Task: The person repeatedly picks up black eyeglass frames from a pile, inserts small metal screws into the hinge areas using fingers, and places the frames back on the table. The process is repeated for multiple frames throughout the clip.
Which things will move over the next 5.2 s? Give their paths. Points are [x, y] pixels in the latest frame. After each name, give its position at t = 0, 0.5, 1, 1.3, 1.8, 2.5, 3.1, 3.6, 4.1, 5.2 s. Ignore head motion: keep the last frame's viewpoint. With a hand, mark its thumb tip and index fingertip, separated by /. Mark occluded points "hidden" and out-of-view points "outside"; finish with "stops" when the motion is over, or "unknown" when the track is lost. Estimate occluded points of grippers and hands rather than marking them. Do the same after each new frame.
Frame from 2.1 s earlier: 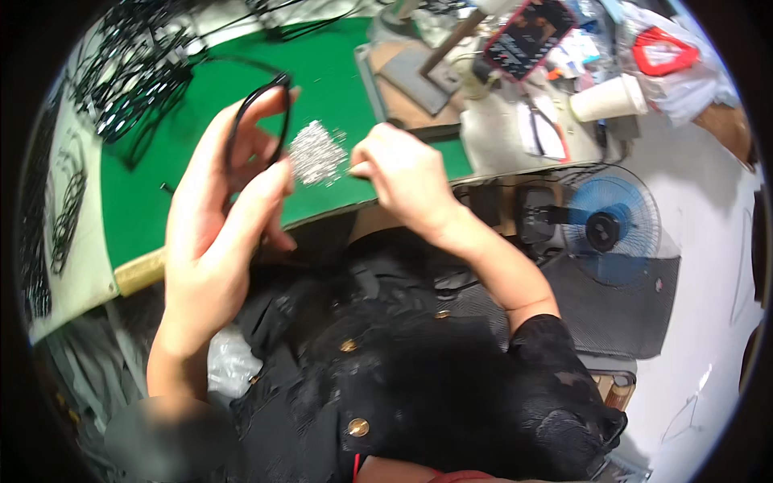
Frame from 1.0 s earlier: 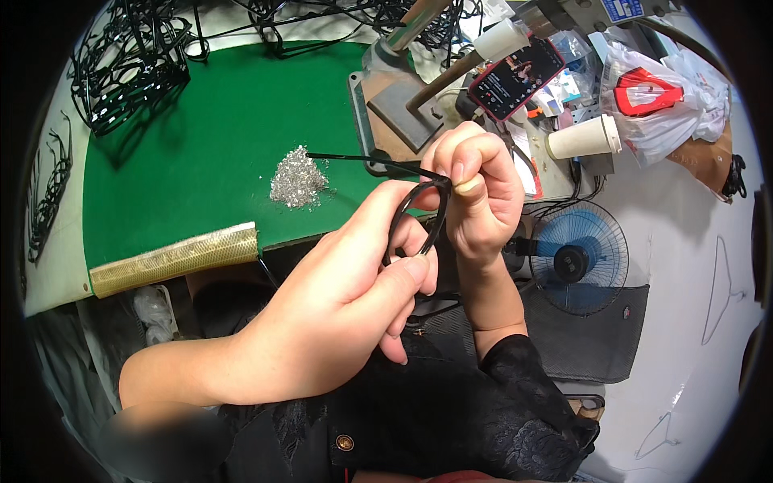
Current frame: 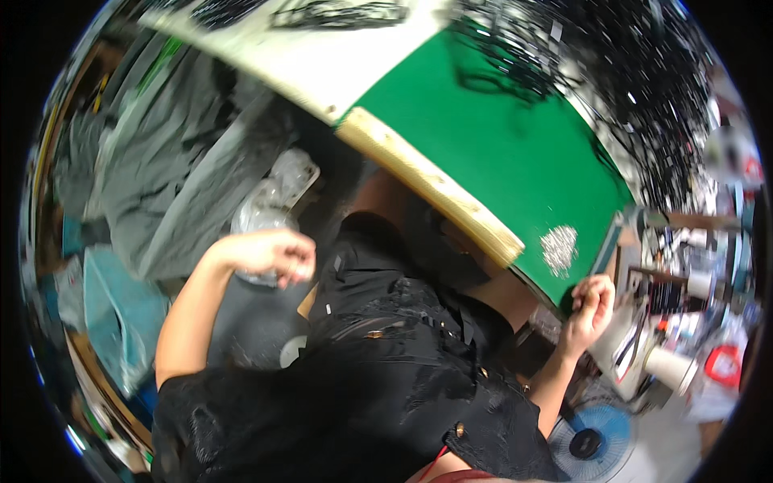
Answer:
black eyeglass frame: hidden hidden hidden hidden [630, 108] [630, 125] [589, 337] stops
left hand: [309, 268]/[303, 268] [354, 108]/[353, 104] [485, 244]/[515, 247] [614, 142]/[636, 140] [622, 75]/[639, 87] [667, 51]/[659, 86] [581, 368]/[596, 329] [572, 371]/[587, 339] [573, 372]/[588, 343] [588, 367]/[588, 343]
right hand: [594, 286]/[588, 293] [599, 283]/[592, 290] [581, 280]/[575, 288] [578, 284]/[574, 290] [574, 285]/[573, 290] [578, 283]/[573, 291] [629, 338]/[615, 325] [619, 329]/[613, 325] [618, 329]/[612, 327] [618, 341]/[615, 327]

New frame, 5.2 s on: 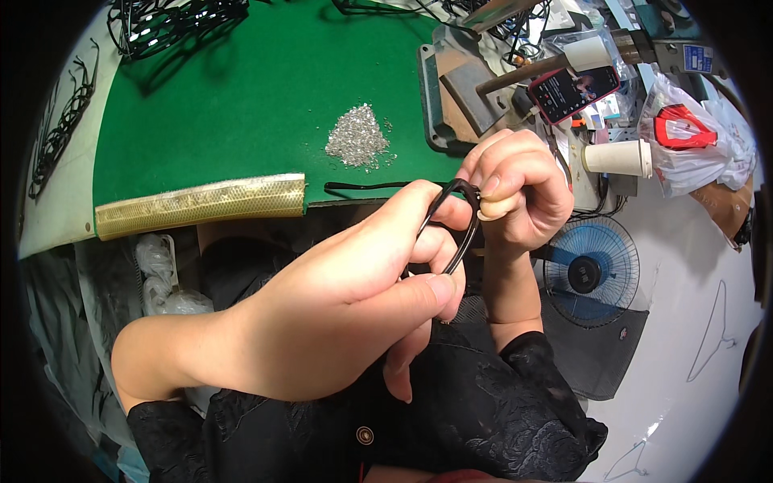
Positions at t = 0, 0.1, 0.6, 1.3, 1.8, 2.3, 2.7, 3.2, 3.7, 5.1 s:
black eyeglass frame: [444, 235] [444, 236] [438, 226] [435, 229] [316, 198] [274, 198] [273, 184] [417, 221] [466, 225] [528, 135]
left hand: [458, 288]/[457, 230] [459, 289]/[458, 229] [462, 271]/[463, 214] [464, 266]/[461, 210] [364, 191]/[368, 122] [304, 177]/[334, 109] [309, 183]/[333, 109] [459, 248]/[449, 177] [493, 256]/[491, 206] [573, 116]/[558, 101]
right hand: [496, 207]/[486, 181] [498, 199]/[485, 180] [500, 185]/[495, 166] [499, 260]/[499, 157] [416, 152]/[419, 149] [355, 175]/[362, 163] [329, 173]/[340, 162] [492, 143]/[480, 149] [524, 174]/[504, 168] [577, 117]/[569, 109]

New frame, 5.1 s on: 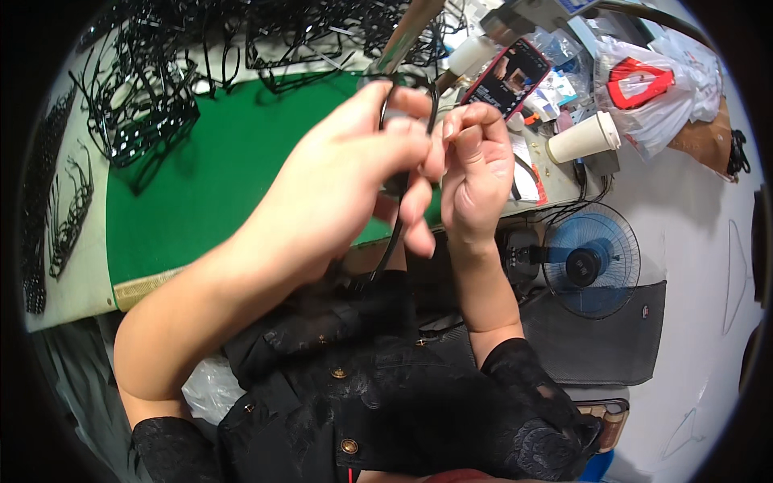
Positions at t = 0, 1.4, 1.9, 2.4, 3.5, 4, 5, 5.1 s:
black eyeglass frame: [405, 169] [478, 116] [469, 89] [421, 79] [196, 203] [122, 229] [122, 243] [127, 274]
press lever with red knob: [664, 21] hidden [669, 121] hidden hidden hidden hidden hidden
left hand: [431, 136]/[437, 121] [500, 74]/[488, 64] [490, 77]/[473, 73] [447, 63]/[440, 51] [205, 241]/[197, 129] [91, 189]/[63, 173] [71, 224]/[90, 217] [63, 254]/[83, 243]

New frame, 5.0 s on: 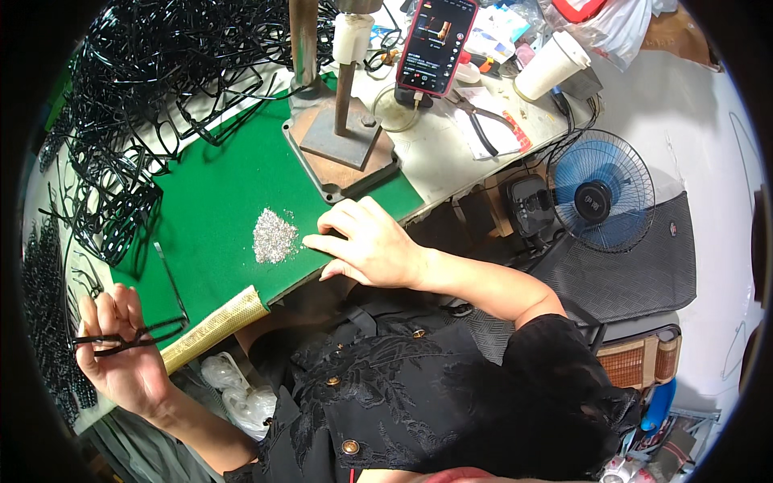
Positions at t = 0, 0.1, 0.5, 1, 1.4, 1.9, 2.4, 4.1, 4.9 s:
black eyeglass frame: [130, 338] [139, 364] [141, 335] [167, 302] [175, 298] [180, 297] [180, 297] [326, 289] [316, 293]
left hand: [87, 342]/[100, 329] [90, 368]/[100, 353] [107, 359]/[126, 292] [173, 299]/[154, 242] [182, 299]/[166, 244] [187, 299]/[170, 245] [184, 304]/[173, 246] [328, 337]/[353, 278] [319, 327]/[340, 274]
right hand: [328, 277]/[313, 240] [324, 276]/[308, 242] [326, 232]/[322, 228] [320, 241]/[319, 236] [325, 237]/[319, 235] [320, 247]/[321, 238] [320, 245]/[323, 238] [331, 229]/[344, 218] [329, 222]/[333, 207]

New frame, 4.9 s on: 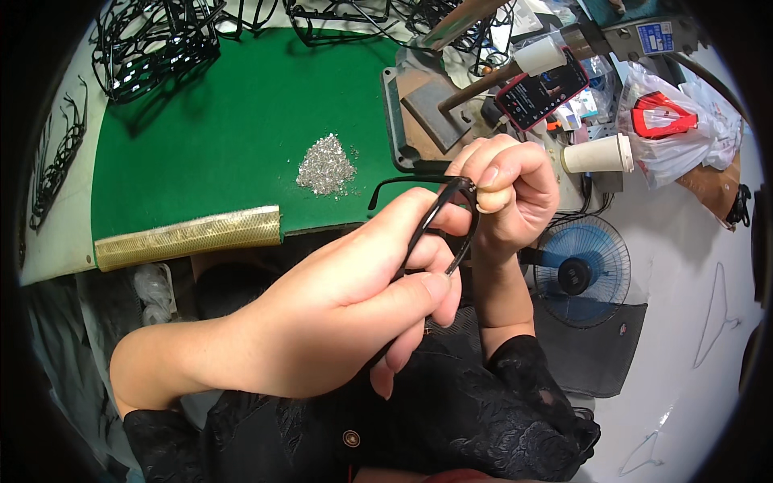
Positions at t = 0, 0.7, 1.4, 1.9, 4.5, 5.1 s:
black eyeglass frame: [432, 242] [429, 217] [446, 184] [484, 78] [547, 93] [512, 81]
left hand: [442, 277]/[454, 234] [454, 229]/[458, 188] [476, 192]/[472, 159] [534, 48]/[520, 35] [566, 93]/[553, 91] [554, 62]/[541, 58]
right hand: [487, 184]/[482, 173] [453, 239]/[474, 128] [489, 177]/[485, 119] [484, 160]/[477, 158] unknown

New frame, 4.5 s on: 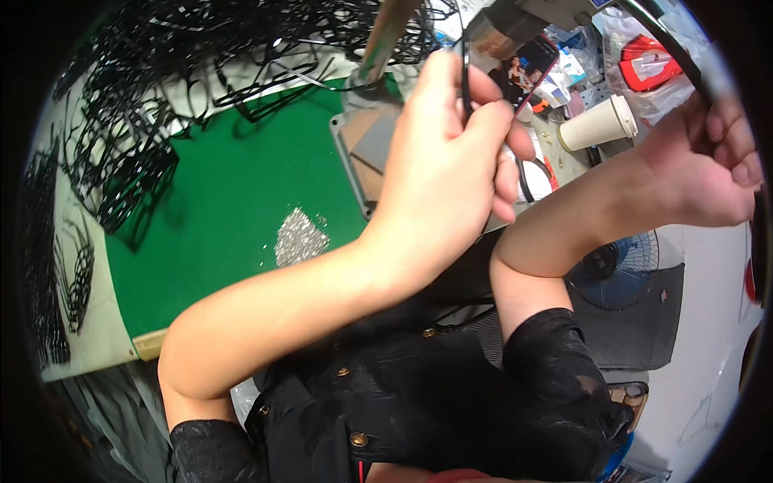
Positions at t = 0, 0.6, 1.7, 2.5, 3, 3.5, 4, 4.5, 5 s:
black eyeglass frame: [483, 109] [427, 120] [93, 387] hidden hidden hidden hidden hidden hidden
small stack of black eyeglass frames: [76, 272] [76, 272] [76, 272] [89, 256] hidden [44, 153] hidden hidden hidden
black eyeglass frame: hidden hidden hidden hidden hidden hidden [63, 145] [62, 148] [118, 302]
left hand: [507, 102]/[492, 103] [472, 70]/[459, 68] [72, 396]/[70, 382] [96, 298]/[82, 255] unknown

